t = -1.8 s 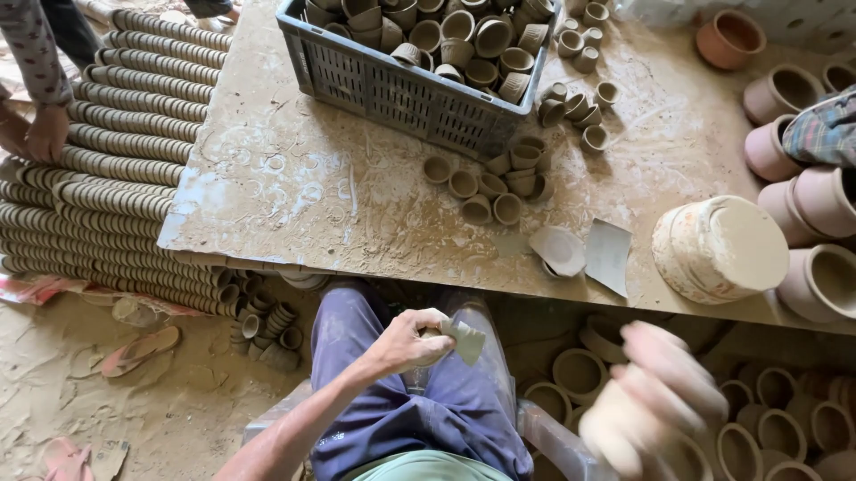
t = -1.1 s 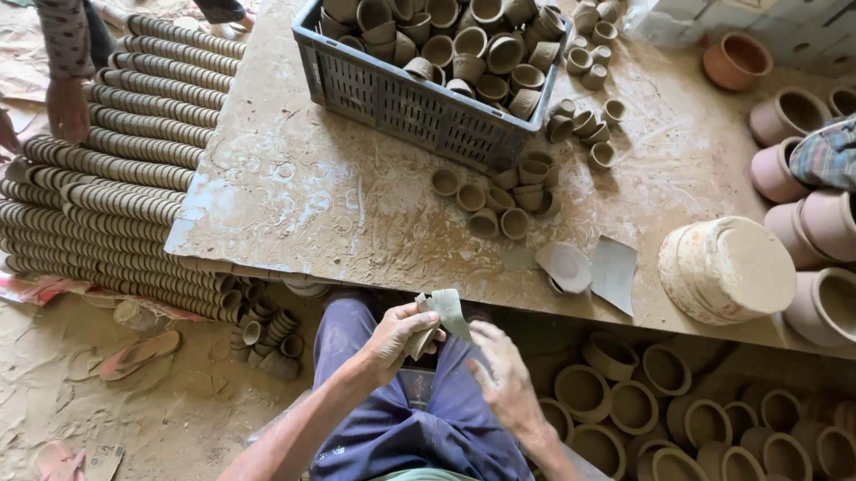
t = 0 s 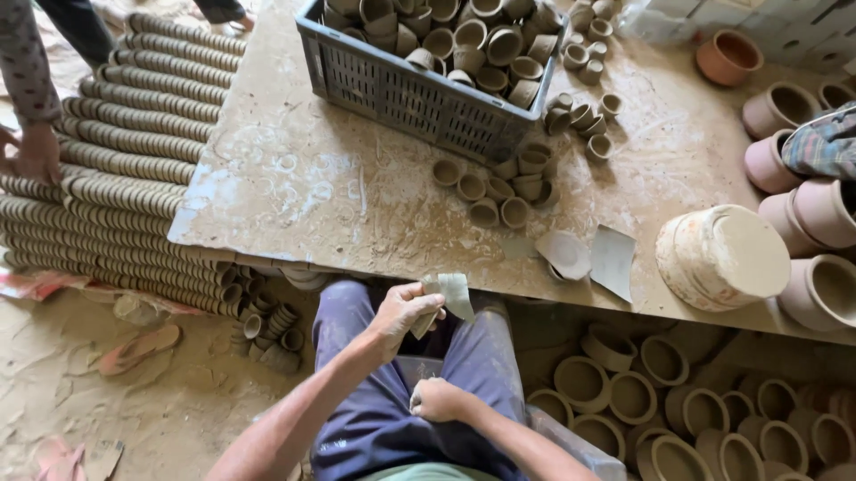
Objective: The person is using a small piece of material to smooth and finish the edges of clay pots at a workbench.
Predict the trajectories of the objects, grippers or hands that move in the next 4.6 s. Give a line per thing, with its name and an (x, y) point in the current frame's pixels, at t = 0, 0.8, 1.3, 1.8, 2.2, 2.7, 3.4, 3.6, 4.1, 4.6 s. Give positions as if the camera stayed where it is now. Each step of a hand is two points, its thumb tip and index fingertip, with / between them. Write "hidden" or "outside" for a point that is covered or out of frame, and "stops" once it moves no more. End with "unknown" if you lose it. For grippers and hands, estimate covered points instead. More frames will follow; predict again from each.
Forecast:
right hand: (415, 411)/(413, 409) (412, 453)/(407, 444) (410, 462)/(411, 451) (414, 459)/(418, 444) (424, 454)/(424, 447) (420, 448)/(425, 436) (418, 439)/(418, 432) stops

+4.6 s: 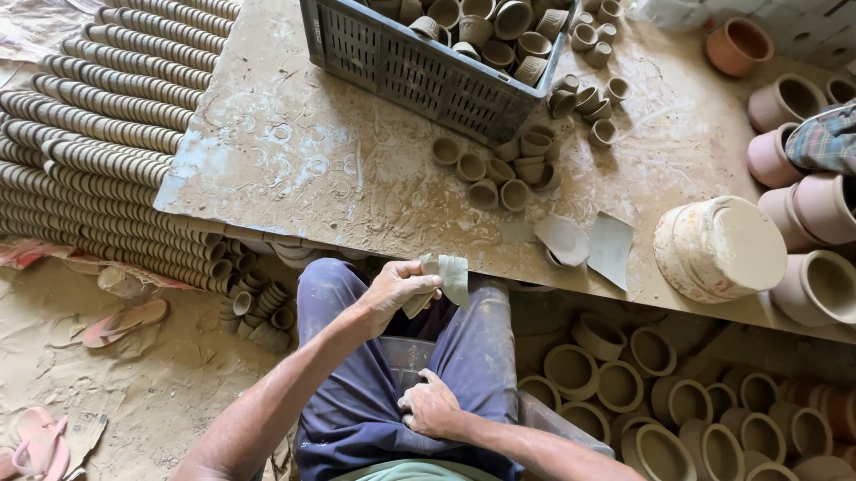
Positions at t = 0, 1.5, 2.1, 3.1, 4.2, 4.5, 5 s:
small grey-green sandpaper piece: (452, 277) (450, 275) (450, 276) (443, 271) (477, 256) (479, 258) (420, 282)
small ribbed clay cup: (417, 302) (415, 301) (414, 302) (409, 299) (398, 275) (404, 274) (411, 274)
left hand: (437, 279)/(440, 284) (434, 279)/(438, 281) (435, 279)/(437, 282) (429, 274)/(433, 277) (387, 243)/(407, 259) (393, 235)/(421, 266) (409, 236)/(425, 259)
right hand: (406, 421)/(404, 413) (416, 422)/(416, 417) (412, 419)/(411, 414) (408, 375)/(404, 366) (491, 271)/(474, 255) (489, 275)/(486, 253) (432, 295)/(411, 280)

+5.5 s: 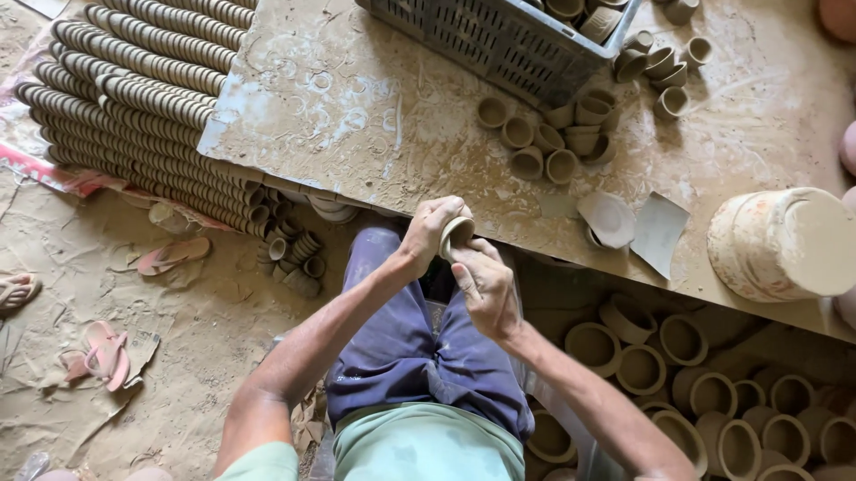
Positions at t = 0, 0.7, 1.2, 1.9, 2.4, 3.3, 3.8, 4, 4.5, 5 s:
small grey-green sandpaper piece: (459, 250) (455, 246) (466, 247) (459, 242) (479, 249) (468, 248) (490, 250) (474, 255) (481, 260) (485, 257)
small ribbed clay cup: (453, 238) (450, 232) (454, 227) (451, 228) (459, 235) (460, 235) (472, 238) (470, 234) (465, 240) (464, 240)
left hand: (459, 203)/(465, 225) (450, 204)/(461, 218) (454, 211)/(461, 210) (450, 201)/(463, 213) (461, 220)/(466, 217) (459, 208)/(472, 218) (471, 218)/(479, 218) (467, 210)/(480, 220) (470, 230)/(475, 225) (472, 217)/(477, 219)
right hand: (455, 263)/(451, 251) (445, 262)/(443, 243) (454, 242)/(446, 247) (458, 250)/(451, 245) (460, 249)/(454, 254) (468, 257)/(461, 252) (489, 247)/(468, 250) (479, 252)/(470, 247) (480, 248)/(466, 256) (471, 259)/(465, 263)

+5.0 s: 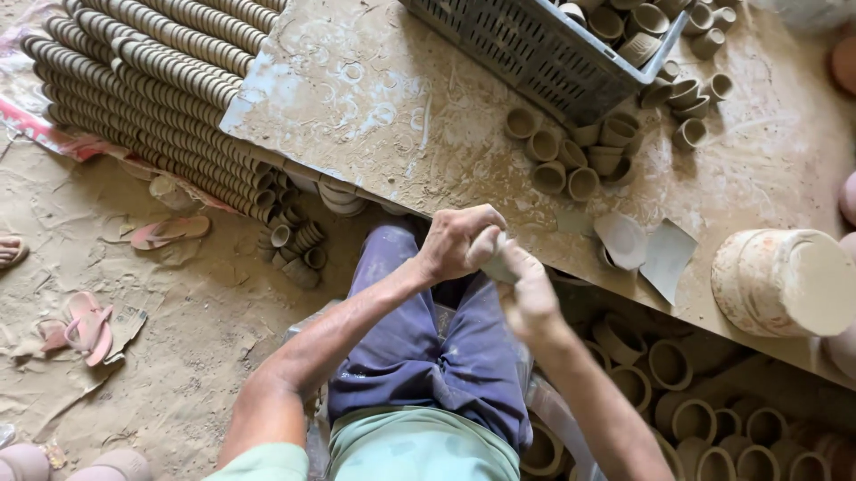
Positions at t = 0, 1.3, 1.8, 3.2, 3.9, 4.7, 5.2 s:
small grey-green sandpaper piece: (498, 262) hidden hidden (501, 236) (486, 237) (483, 228) (481, 221)
small ribbed clay cup: (480, 243) (487, 239) (489, 231) (474, 218) (481, 228) (495, 205) (484, 206)
left hand: (492, 221)/(495, 223) (489, 216)/(494, 225) (488, 213)/(494, 218) (471, 196)/(488, 210) (481, 200)/(494, 218) (499, 184)/(504, 195) (484, 177)/(499, 191)
right hand: (484, 263)/(477, 266) (476, 269)/(471, 260) (471, 263)/(476, 243) (507, 233)/(501, 218) (471, 255)/(468, 237) (482, 243)/(479, 228) (493, 226)/(492, 204)

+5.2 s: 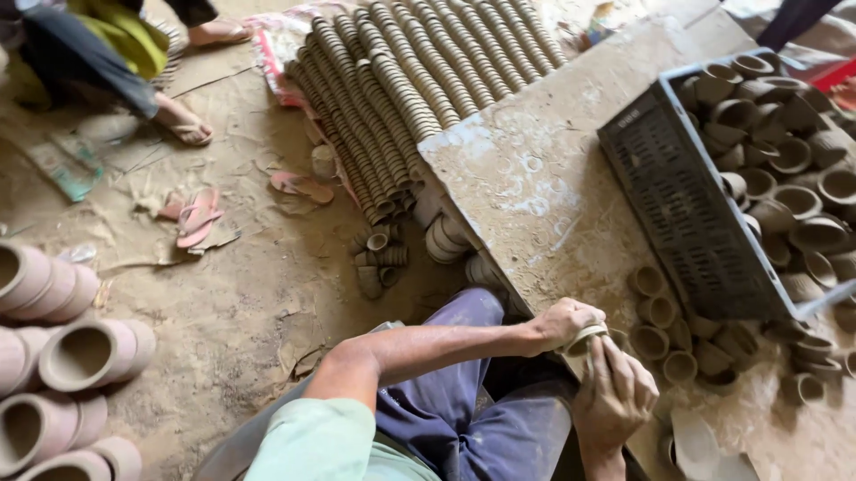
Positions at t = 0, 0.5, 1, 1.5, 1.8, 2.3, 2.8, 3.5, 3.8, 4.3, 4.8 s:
small grey-green sandpaper piece: (588, 346) (591, 351) (590, 362) (589, 372) (607, 378) (617, 394) (581, 368) (585, 363) (561, 366) (623, 358) (563, 351)
small ribbed clay cup: (583, 337) (589, 342) (597, 345) (593, 344) (601, 343) (604, 359) (584, 356) (587, 351) (581, 350) (559, 329) (564, 340)
left hand: (600, 314)/(604, 334) (604, 322)/(608, 344) (614, 332)/(617, 343) (606, 331)/(608, 337) (619, 273)/(617, 219) (617, 296)/(626, 275) (611, 341)/(594, 360) (601, 338)/(590, 351) (594, 337)/(582, 344) (575, 304)/(566, 333) (584, 326)/(580, 345)
right hand: (597, 357)/(607, 339) (567, 359)/(578, 341) (568, 360)/(560, 344) (584, 360)/(574, 346) (612, 367)/(602, 354) (608, 381)/(600, 372) (572, 379)/(582, 356) (566, 369)/(575, 351) (565, 371)/(553, 356) (598, 375)/(614, 358) (545, 368)/(551, 347)

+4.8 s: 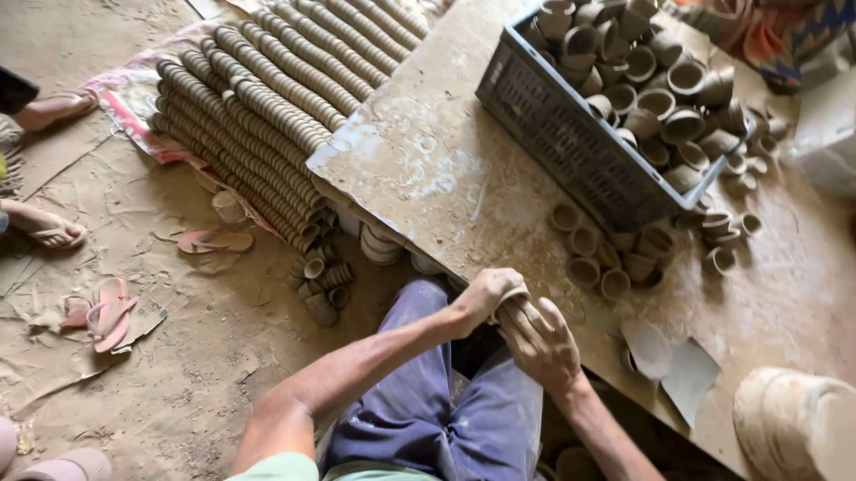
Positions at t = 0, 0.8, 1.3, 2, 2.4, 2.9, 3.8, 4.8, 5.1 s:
small ribbed clay cup: (507, 297) (516, 300) (511, 297) (524, 298) (518, 300) (522, 302) (518, 302) (501, 316) (511, 315)
right hand: (501, 329)/(498, 309) (500, 328)/(503, 309) (514, 318)/(509, 300) (521, 313)/(516, 300) (513, 323)/(507, 310) (499, 330)/(506, 310) (501, 333)/(502, 314) (525, 335)/(516, 314) (491, 345)/(493, 334)

